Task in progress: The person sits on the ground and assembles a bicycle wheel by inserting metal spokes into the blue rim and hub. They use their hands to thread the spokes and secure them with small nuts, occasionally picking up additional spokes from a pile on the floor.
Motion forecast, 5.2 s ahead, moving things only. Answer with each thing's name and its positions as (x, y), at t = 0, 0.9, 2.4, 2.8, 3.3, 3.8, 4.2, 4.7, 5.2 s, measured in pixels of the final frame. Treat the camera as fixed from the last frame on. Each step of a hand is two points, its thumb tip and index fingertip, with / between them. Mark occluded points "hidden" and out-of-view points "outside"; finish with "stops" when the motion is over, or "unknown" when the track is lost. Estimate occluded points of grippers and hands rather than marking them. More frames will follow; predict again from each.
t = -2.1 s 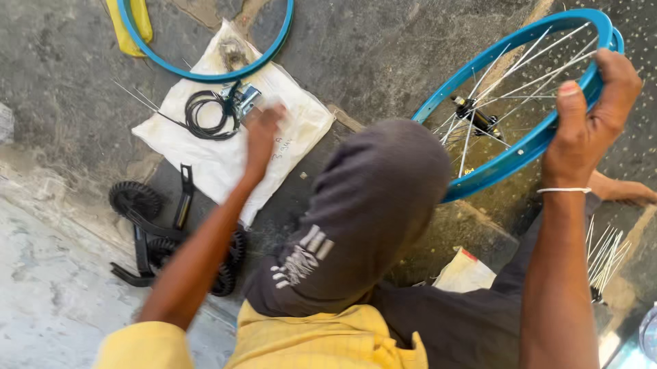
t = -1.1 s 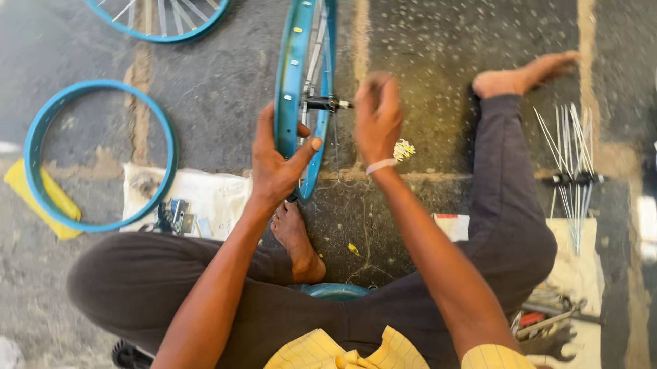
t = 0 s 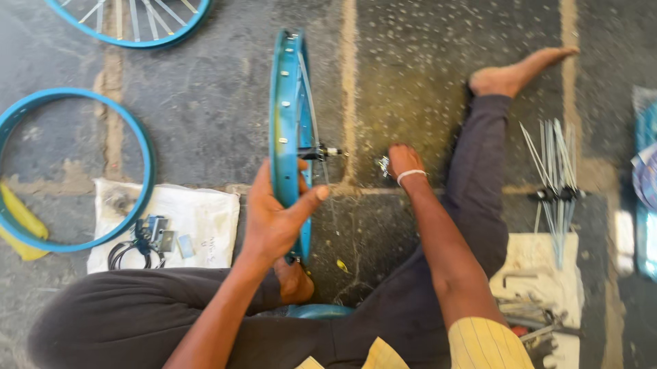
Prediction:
blue spoked bicycle wheel with black hub: (294, 146) (297, 135) (299, 146) (304, 142) (296, 157) (296, 145) (305, 139) (303, 139) (306, 118)
left hand: (325, 190)/(303, 170) (342, 186)/(323, 166) (350, 177)/(340, 155) (340, 182)/(330, 152) (254, 199)/(251, 171) (227, 188)/(231, 167) (230, 189)/(236, 168) (232, 201)/(233, 187) (313, 168)/(282, 120)
right hand: (395, 159)/(395, 153) (392, 137)/(395, 132) (325, 173)/(321, 162) (321, 175)/(333, 168) (269, 197)/(259, 179) (241, 189)/(237, 181) (246, 195)/(238, 180) (269, 201)/(271, 178) (317, 169)/(315, 146)

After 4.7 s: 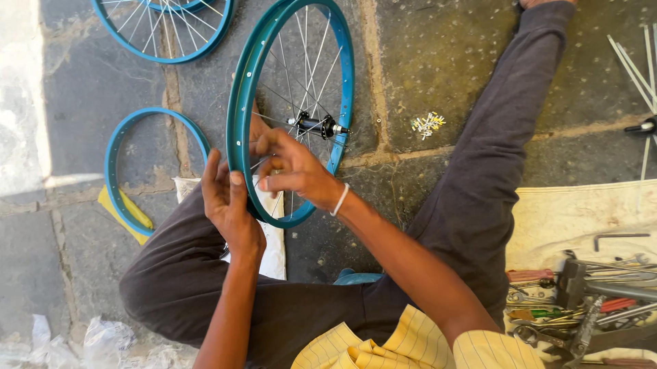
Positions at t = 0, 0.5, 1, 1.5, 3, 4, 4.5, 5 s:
blue spoked bicycle wheel with black hub: (292, 113) (285, 91) (289, 96) (286, 94) (289, 118) (275, 123) (291, 117) (291, 125)
left hand: (236, 182)/(239, 170) (291, 138)/(258, 98) (300, 137)/(264, 103) (294, 135)/(262, 102) (322, 145)/(302, 124) (316, 150)/(296, 123) (317, 141)/(309, 125) (239, 146)/(247, 126)
right hand: (270, 178)/(269, 156) (313, 140)/(308, 117) (327, 119)/(336, 130) (324, 131)/(332, 129) (411, 128)/(417, 125) (282, 118)/(268, 98) (288, 106)/(286, 79) (263, 150)/(254, 148)

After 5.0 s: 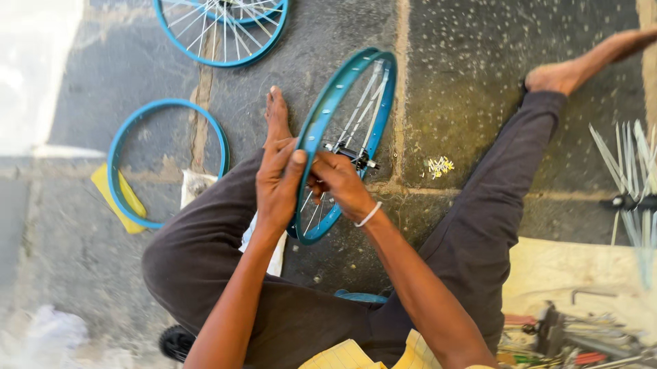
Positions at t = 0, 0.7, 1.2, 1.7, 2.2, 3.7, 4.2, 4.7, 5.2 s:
left hand: (300, 155)/(306, 140) (294, 148)/(303, 137) (289, 148)/(299, 140) (289, 145)/(301, 138) (299, 163)/(298, 130) (387, 153)/(377, 142) (389, 157)/(378, 151) (322, 169)/(318, 152) (280, 181)/(285, 166)
right hand: (313, 163)/(304, 161) (309, 162)/(307, 159) (304, 156)/(297, 163) (308, 145)/(304, 164) (324, 152)/(322, 134) (371, 153)/(366, 129) (372, 152)/(369, 132) (340, 169)/(331, 160) (293, 187)/(288, 178)

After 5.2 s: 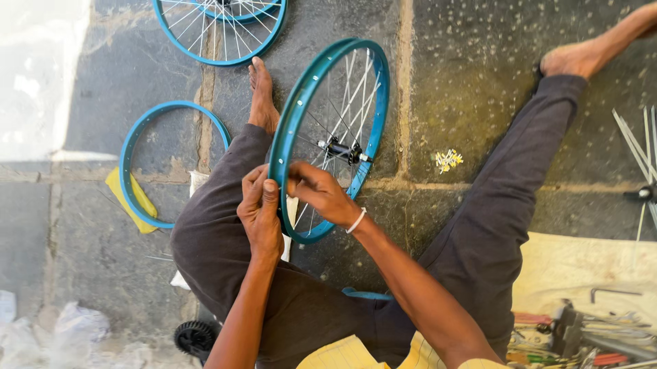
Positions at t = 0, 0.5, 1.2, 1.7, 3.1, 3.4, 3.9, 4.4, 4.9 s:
blue spoked bicycle wheel with black hub: (331, 140) (331, 140) (330, 141) (334, 142) (332, 101) (346, 117) (334, 114) (337, 112) (333, 125)
left hand: (271, 184)/(277, 168) (271, 182)/(277, 167) (266, 185)/(273, 170) (274, 185)/(278, 167) (342, 133)/(322, 104) (358, 158)/(352, 133) (365, 158)/(344, 136) (365, 155)/(345, 137) (368, 161)/(347, 144)
right hand: (286, 188)/(280, 179) (287, 190)/(281, 182) (281, 191)/(282, 183) (286, 189)/(284, 184) (361, 146)/(372, 149) (357, 141)/(352, 122) (449, 153)/(450, 149) (439, 162)/(446, 158) (393, 108)/(384, 99)

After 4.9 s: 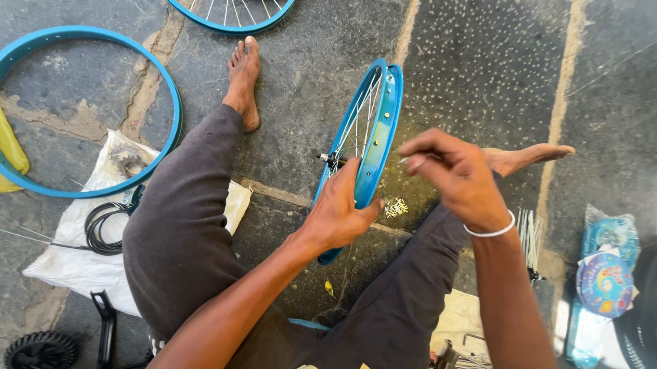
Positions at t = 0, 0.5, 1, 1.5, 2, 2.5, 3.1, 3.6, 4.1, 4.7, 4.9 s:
blue spoked bicycle wheel with black hub: (357, 160) (350, 167) (340, 163) (338, 160) (337, 155) (342, 155) (342, 158) (349, 158) (347, 136) (356, 151) (358, 150)
left hand: (381, 203)/(364, 181) (379, 206)/(369, 176) (339, 164)/(333, 149) (294, 176)/(300, 153) (284, 168)/(287, 149) (283, 165)/(283, 146) (288, 168)/(289, 149) (298, 167)/(298, 148) (345, 194)/(324, 168) (381, 191)/(361, 184) (385, 188)/(366, 176)
right hand: (414, 165)/(407, 154) (373, 176)/(369, 158) (346, 169)/(334, 163) (300, 186)/(289, 171) (299, 184)/(290, 170) (296, 185)/(293, 174) (298, 176)/(289, 178) (299, 173)/(292, 171) (380, 168)/(382, 165) (377, 194)/(379, 187) (415, 148)/(410, 147)

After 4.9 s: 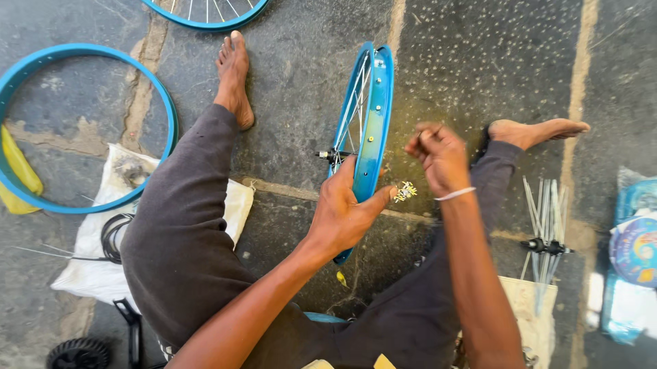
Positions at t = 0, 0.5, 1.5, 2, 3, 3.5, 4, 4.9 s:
blue spoked bicycle wheel with black hub: (361, 152) (350, 161) (354, 165) (349, 163) (313, 153) (314, 159) (328, 136) (336, 117)
left hand: (392, 191)/(371, 179) (392, 187)/(384, 159) (388, 194)/(383, 175) (344, 171)/(343, 144) (242, 181)/(241, 160) (245, 184)/(244, 164) (287, 181)/(267, 150) (365, 159)/(346, 132)
right hand: (421, 139)/(416, 139) (377, 176)/(373, 151) (379, 189)/(387, 173) (372, 164)/(379, 159) (250, 190)/(249, 182) (253, 187)/(251, 186) (320, 159)/(323, 155) (337, 143)/(340, 153)

